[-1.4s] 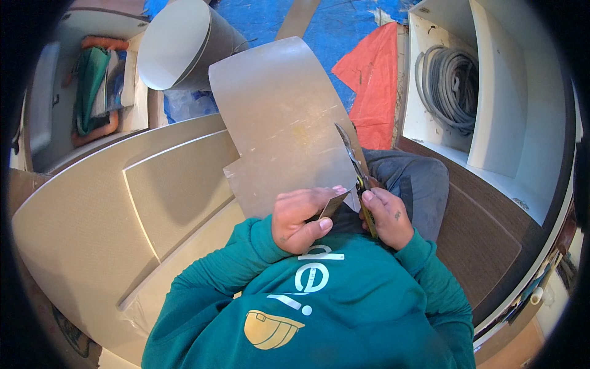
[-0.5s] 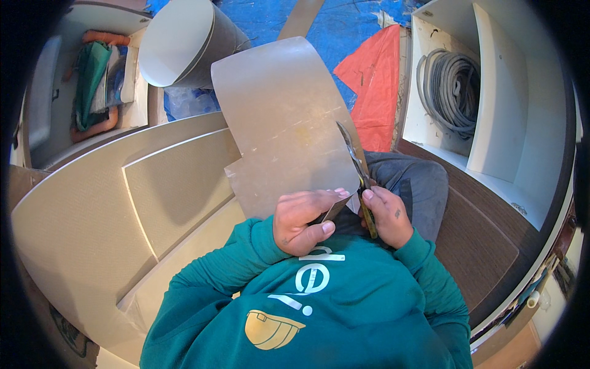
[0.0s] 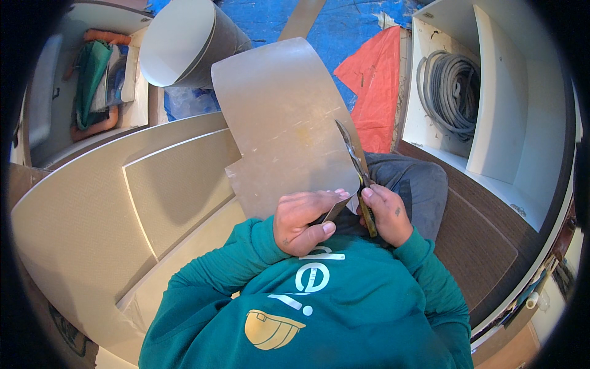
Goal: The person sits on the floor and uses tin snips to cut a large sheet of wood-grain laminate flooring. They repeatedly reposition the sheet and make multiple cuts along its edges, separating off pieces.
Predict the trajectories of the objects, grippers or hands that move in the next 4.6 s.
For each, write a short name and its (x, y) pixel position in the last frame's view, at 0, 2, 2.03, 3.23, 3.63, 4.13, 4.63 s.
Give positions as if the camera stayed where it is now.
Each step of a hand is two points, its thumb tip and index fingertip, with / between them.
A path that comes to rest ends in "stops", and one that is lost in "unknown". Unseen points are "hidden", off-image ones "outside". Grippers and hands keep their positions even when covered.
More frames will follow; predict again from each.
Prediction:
yellow-handled tin snips: (360, 175) (359, 174) (359, 173) (358, 168) (358, 167) (357, 164) (351, 150)
right hand: (364, 189)/(362, 207) (363, 186)/(359, 206) (363, 185)/(359, 205) (362, 179)/(356, 197) (361, 178)/(356, 196) (363, 173)/(353, 190) (358, 166)/(347, 178)

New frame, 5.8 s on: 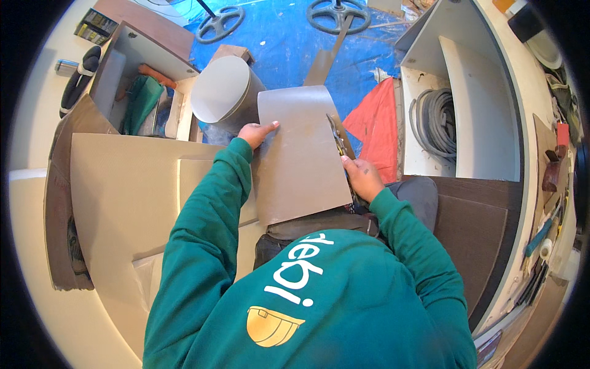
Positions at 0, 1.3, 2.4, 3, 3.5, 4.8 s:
wood-grain laminate sheet: (300, 148) (299, 141) (311, 127) (313, 126) (314, 132) hidden
yellow-handled tin snips: (343, 155) (379, 170) (396, 192) (398, 181) (401, 176) (403, 184)
left hand: (276, 128)/(266, 131) (228, 124)/(240, 100) (223, 121)/(228, 79) (236, 109)/(239, 77) (235, 114)/(238, 76) unknown
right hand: (344, 157)/(345, 173) (389, 210)/(356, 192) (376, 228)/(375, 205) (384, 218)/(381, 204) (402, 221)/(390, 211) (403, 227)/(393, 226)

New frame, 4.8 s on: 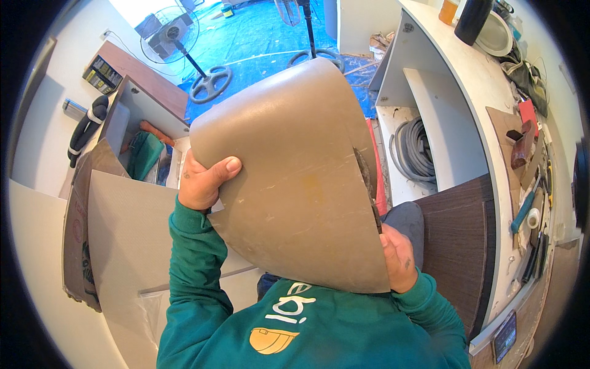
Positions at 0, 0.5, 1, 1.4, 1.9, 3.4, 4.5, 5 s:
right hand: (378, 235)/(372, 239) (381, 232)/(367, 226) stops

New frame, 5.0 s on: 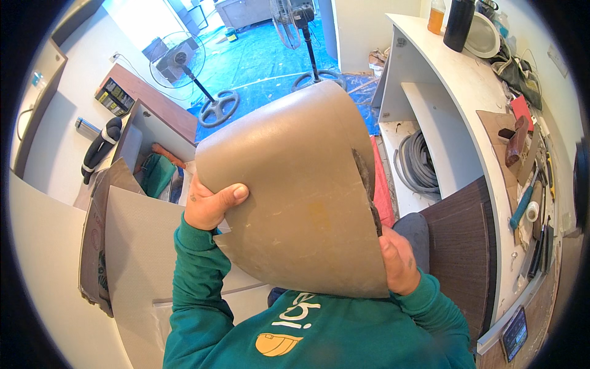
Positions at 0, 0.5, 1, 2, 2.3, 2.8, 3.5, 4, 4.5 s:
yellow-handled tin snips: (372, 203) (374, 202) (373, 202) (375, 203) (375, 201) (375, 203) (376, 201) (379, 198) (377, 189)
right hand: (379, 239)/(365, 237) (380, 238)/(362, 235) (374, 244)/(366, 232) (381, 242)/(361, 238) (380, 240)/(364, 235) (381, 241)/(362, 233) (382, 242)/(362, 233) (383, 240)/(364, 232) (380, 235)/(370, 224)

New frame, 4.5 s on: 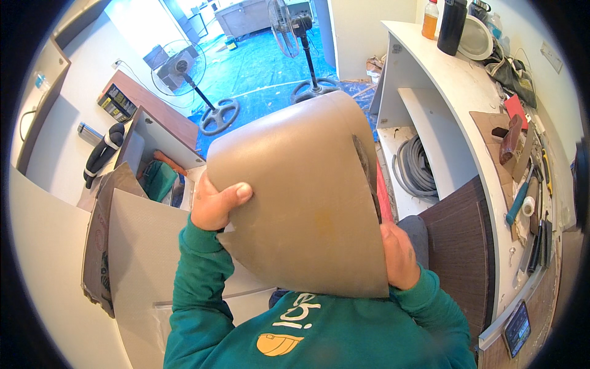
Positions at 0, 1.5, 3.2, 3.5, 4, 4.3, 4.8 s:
wood-grain laminate sheet: (301, 192) (294, 201) (272, 194) (273, 193) (277, 198) (279, 204) (281, 220)
yellow-handled tin snips: (373, 189) (343, 198) (356, 231) (372, 235) (381, 243) (380, 242) (364, 235)
left hand: (247, 183)/(251, 156) (248, 158)/(255, 163) (198, 172)/(206, 161) (200, 170)/(208, 160) (207, 163)/(218, 156) (215, 163)/(225, 159) (238, 170)/(246, 173)
right hand: (378, 234)/(367, 224) (344, 215)/(349, 209) (366, 254)/(351, 242) (382, 255)/(363, 245) (402, 266)/(365, 257) (405, 269)/(360, 258) (392, 262)/(342, 259)

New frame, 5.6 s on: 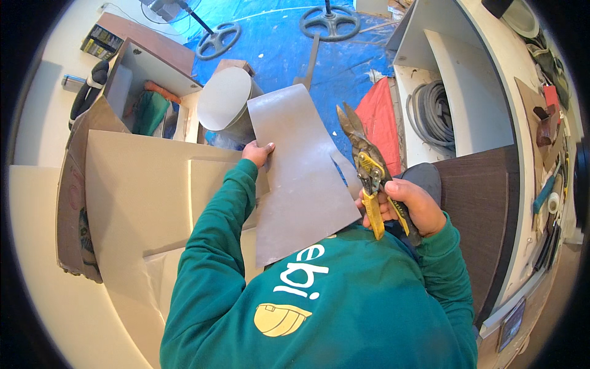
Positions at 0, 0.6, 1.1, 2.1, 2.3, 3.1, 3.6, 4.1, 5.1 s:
wood-grain laminate sheet: (297, 166) (304, 171) (306, 167) (339, 145) (352, 143) (340, 94) (274, 78) (286, 132) (309, 141)
yellow-handled tin snips: (371, 169) (371, 173) (376, 167) (382, 159) (394, 163) (430, 107) (455, 46) (426, 135) (378, 170)
left hand: (272, 145)/(267, 145) (273, 145)/(260, 139) (299, 148)/(293, 137) (328, 208)/(337, 184) (325, 203)/(336, 186) (295, 67)/(287, 65) (186, 24)/(173, 43) (252, 79)/(238, 81) (285, 136)/(270, 146)
right hand: (387, 182)/(363, 196) (383, 182)/(369, 194) (391, 175)/(377, 196) (396, 157)/(373, 181) (407, 160)/(382, 181) (452, 110)/(407, 117) (490, 55)/(419, 59) (452, 180)/(390, 161) (385, 190)/(370, 189)

